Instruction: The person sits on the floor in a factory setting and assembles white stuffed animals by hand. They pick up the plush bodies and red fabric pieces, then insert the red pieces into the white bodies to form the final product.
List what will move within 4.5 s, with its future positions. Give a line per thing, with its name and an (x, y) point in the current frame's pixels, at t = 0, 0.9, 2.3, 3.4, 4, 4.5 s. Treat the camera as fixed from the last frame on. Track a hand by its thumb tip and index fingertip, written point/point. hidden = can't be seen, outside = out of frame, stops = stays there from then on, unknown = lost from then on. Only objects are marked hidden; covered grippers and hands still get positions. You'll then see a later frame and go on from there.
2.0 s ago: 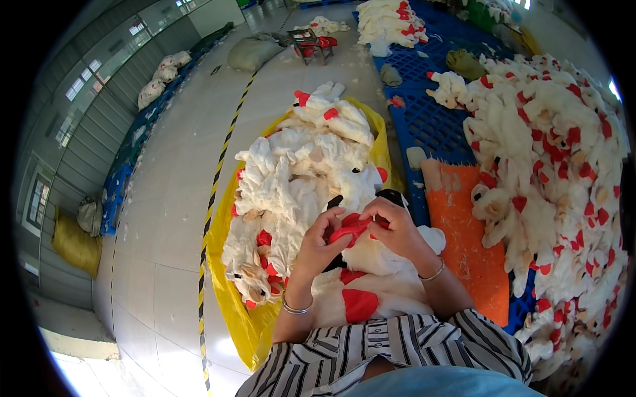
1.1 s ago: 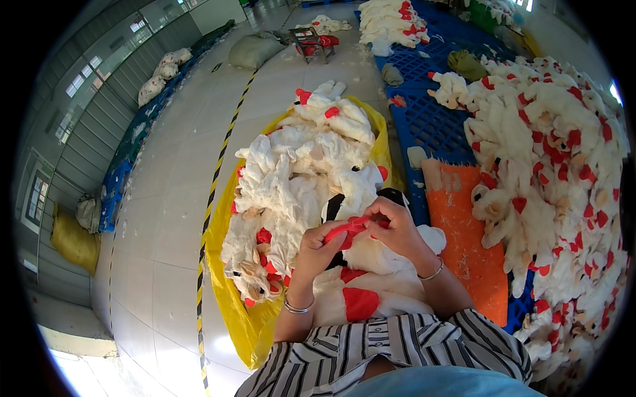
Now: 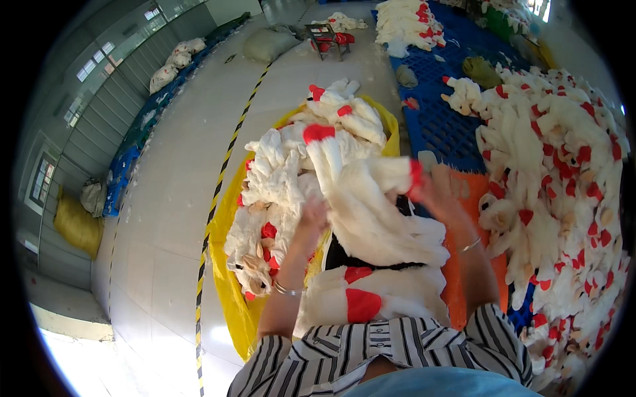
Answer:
white plush lamb skin with red paws: (370, 208) (360, 213) (361, 226) hidden hidden hidden
left hand: (326, 206)/(317, 194) (324, 223)/(335, 211) (330, 220)/(337, 223) (359, 227)/(362, 234) (358, 233)/(361, 237) (357, 234)/(361, 239)
right hand: (413, 187)/(413, 176) (406, 210)/(403, 225) (398, 207)/(400, 208) (437, 196)/(430, 196) (370, 253)/(371, 250) (369, 254)/(370, 252)

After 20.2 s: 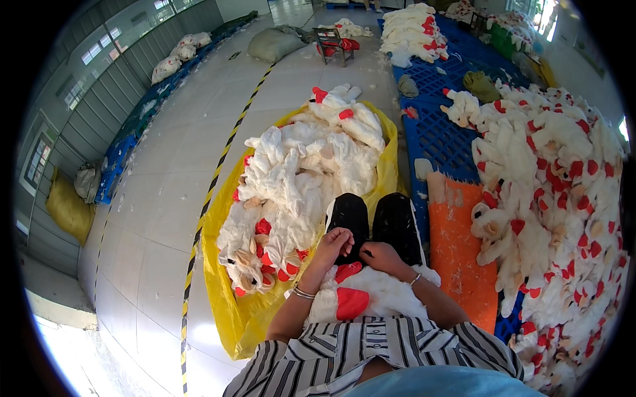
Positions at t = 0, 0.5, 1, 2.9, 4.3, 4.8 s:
white plush lamb skin with red paws: (370, 295) (370, 295) (370, 295) (370, 295) (373, 237) (355, 247)

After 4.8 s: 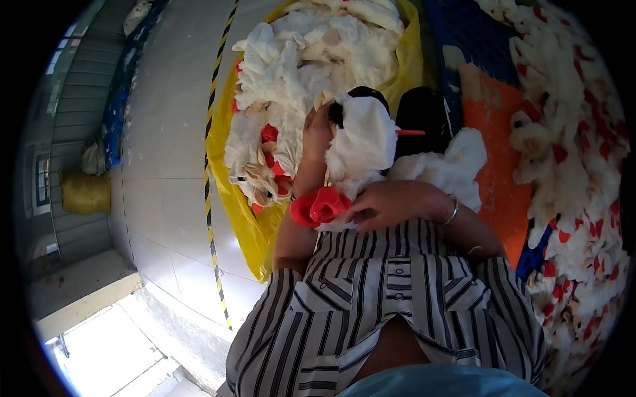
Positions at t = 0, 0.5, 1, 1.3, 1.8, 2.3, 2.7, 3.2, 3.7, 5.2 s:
white plush lamb skin with red paws: (378, 159) (382, 174) (374, 152) (380, 146) (379, 148) (381, 155) (387, 152) (393, 139) (397, 129) (419, 122)
left hand: (327, 106)/(332, 104) (342, 90)/(348, 88) (349, 88)/(345, 79) (328, 79)/(335, 76) (236, 108)/(237, 97) (282, 130)/(285, 127) (368, 110)/(354, 113) (351, 77)/(348, 86) (345, 152)/(340, 152) (192, 140)/(186, 123)
right hand: (359, 228)/(356, 219) (382, 145)/(355, 105) (431, 86)/(388, 73) (400, 115)/(389, 106) (466, 76)/(454, 68) (448, 82)/(437, 85) (420, 60)/(409, 57) (451, 127)/(430, 139) (396, 200)/(377, 162) (588, 144)/(595, 132)

